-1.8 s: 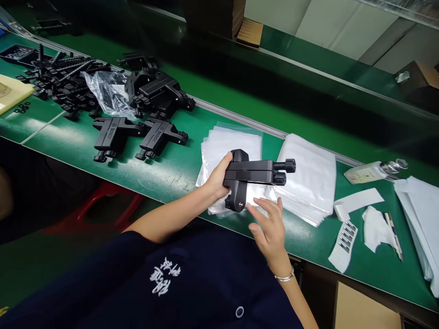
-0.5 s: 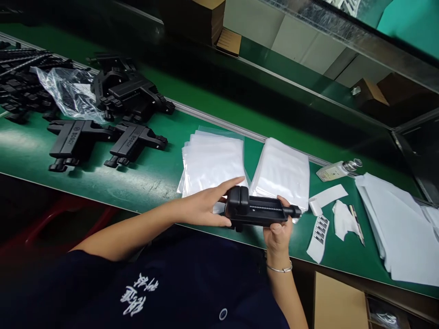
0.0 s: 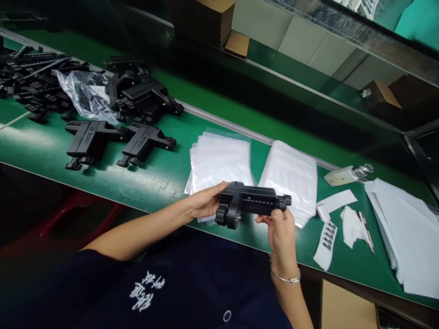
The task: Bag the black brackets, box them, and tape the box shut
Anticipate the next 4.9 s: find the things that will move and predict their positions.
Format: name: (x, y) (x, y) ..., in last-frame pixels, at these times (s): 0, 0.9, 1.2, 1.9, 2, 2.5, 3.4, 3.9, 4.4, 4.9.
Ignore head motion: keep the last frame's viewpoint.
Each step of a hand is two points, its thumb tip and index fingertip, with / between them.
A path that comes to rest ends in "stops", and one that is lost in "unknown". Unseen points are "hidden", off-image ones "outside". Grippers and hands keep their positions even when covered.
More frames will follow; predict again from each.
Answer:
black plastic bracket: (247, 202) (222, 190) (219, 186) (219, 186) (219, 186) (219, 186) (241, 208) (241, 209) (242, 208) (247, 209)
white strip of barcode labels: (327, 244) (321, 242) (331, 256) (321, 261) (323, 260) (321, 237) (321, 242) stops
left hand: (230, 179)/(238, 189) (258, 191)/(258, 174) (318, 247)/(317, 241) (328, 255)/(328, 255) (330, 252)/(331, 251) (282, 207)/(287, 196) (234, 199)/(243, 190) (235, 199)/(244, 189) (234, 215)/(239, 214) (242, 222)/(249, 214)
right hand: (273, 209)/(266, 206) (324, 259)/(328, 269) (338, 276)/(337, 273) (329, 269)/(324, 266) (338, 280)/(337, 274) (340, 249)/(350, 244) (249, 204)/(249, 211) (248, 204)/(249, 212) (260, 204)/(257, 201) (254, 216)/(256, 196)

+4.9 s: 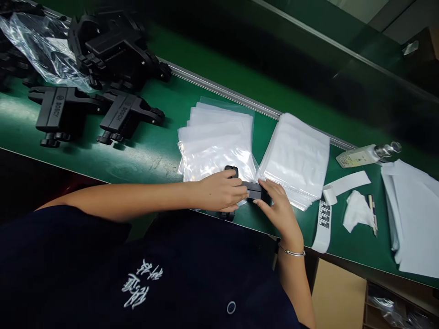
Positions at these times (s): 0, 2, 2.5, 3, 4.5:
black plastic bracket: (247, 191) hidden (249, 207) (224, 184) outside
clear plastic bag: hidden (223, 174) (215, 169) (243, 205) outside
left hand: (239, 206)/(247, 198) (233, 193)/(229, 196) (230, 195)/(240, 189) (280, 260)/(304, 264) (288, 241)/(292, 231)

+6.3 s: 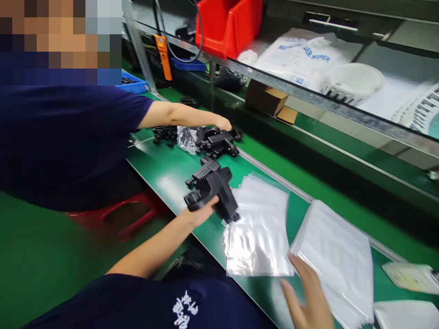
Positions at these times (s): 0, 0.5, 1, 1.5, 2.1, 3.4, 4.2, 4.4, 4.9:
black plastic bracket: (214, 190) (271, 261) (287, 277) (312, 296) (293, 291) (286, 259) (283, 253) (282, 253) (271, 225)
left hand: (220, 197)/(227, 188) (273, 238)/(270, 235) (285, 247)/(281, 241) (287, 291)/(306, 267) (295, 272)/(288, 249) (284, 244)/(279, 231) (280, 235)/(276, 228) (280, 236)/(275, 228) (258, 203)/(266, 212)
right hand: (281, 279)/(286, 255) (284, 297)/(295, 266) (328, 308)/(318, 304) outside/(354, 317) outside/(323, 320) (312, 275)/(303, 279) (316, 272)/(305, 270) (311, 273)/(305, 268) (267, 288)/(267, 272)

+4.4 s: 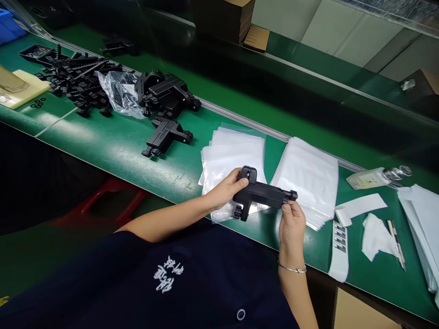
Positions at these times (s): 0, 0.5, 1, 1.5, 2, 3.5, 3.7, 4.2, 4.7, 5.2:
black plastic bracket: (258, 193) (247, 172) (270, 206) (267, 215) (266, 204) (240, 187) stops
white strip of barcode labels: (340, 249) (340, 249) (340, 249) (340, 249) (340, 249) (332, 247) (333, 248) (335, 254) (338, 253) (336, 239)
small barcode sticker: hidden hidden hidden hidden hidden hidden hidden (348, 253) (384, 257) (383, 243)
left hand: (250, 179)/(250, 173) (229, 154)/(239, 161) (258, 210)/(272, 172) (268, 198)/(278, 179) (248, 197)/(258, 182) (323, 253)/(326, 250) (334, 257)/(337, 244) (348, 256)/(346, 252) (332, 262)/(348, 255) (318, 252)/(339, 233)
right hand: (284, 202)/(281, 199) (244, 224)/(242, 212) (288, 202)/(275, 197) (284, 206)/(270, 200) (294, 212)/(288, 198) (344, 259)/(357, 260) (341, 250)/(341, 245) (360, 267)/(355, 259) (366, 265)/(373, 262) (350, 243)/(375, 246)

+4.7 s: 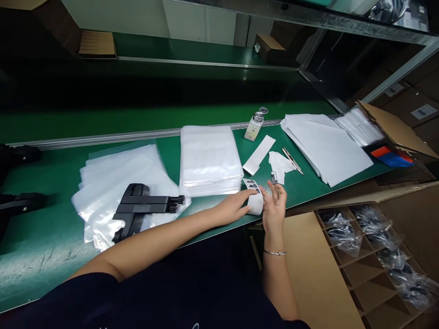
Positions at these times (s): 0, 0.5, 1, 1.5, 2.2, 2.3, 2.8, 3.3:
black plastic bracket: (142, 207) (142, 207) (154, 211) (154, 214) (154, 215) (152, 215) (164, 210) (151, 215)
white strip of barcode labels: (254, 197) (251, 188) (256, 188) stops
small barcode sticker: (274, 178) (272, 169) (187, 198) (155, 213) (154, 215) (155, 215) (153, 216) (151, 217)
left hand: (250, 209)/(258, 194) (234, 210)/(243, 184) (131, 200)/(146, 188) (137, 209)/(148, 193) (136, 208)/(146, 193) (133, 209)/(138, 192) (151, 221)/(160, 214) (104, 223)/(113, 206)
right hand: (267, 193)/(274, 186) (256, 184)/(272, 174) (193, 190)/(195, 196) (159, 204)/(163, 211) (159, 205)/(164, 211) (159, 206)/(163, 212) (176, 209)/(171, 192) (165, 217)/(150, 200)

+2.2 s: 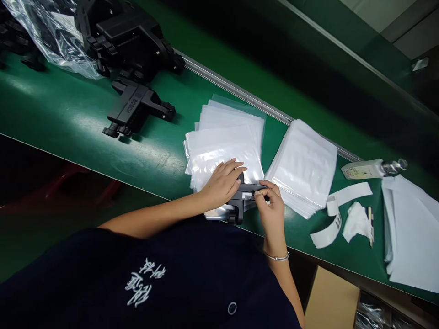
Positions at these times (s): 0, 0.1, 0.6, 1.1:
left hand: (238, 179)/(247, 170) (238, 180)/(246, 167) (249, 202)/(251, 198) (223, 181)/(231, 169)
right hand: (258, 192)/(257, 199) (257, 192)/(256, 199) (263, 203)/(266, 185) (256, 205)/(257, 185)

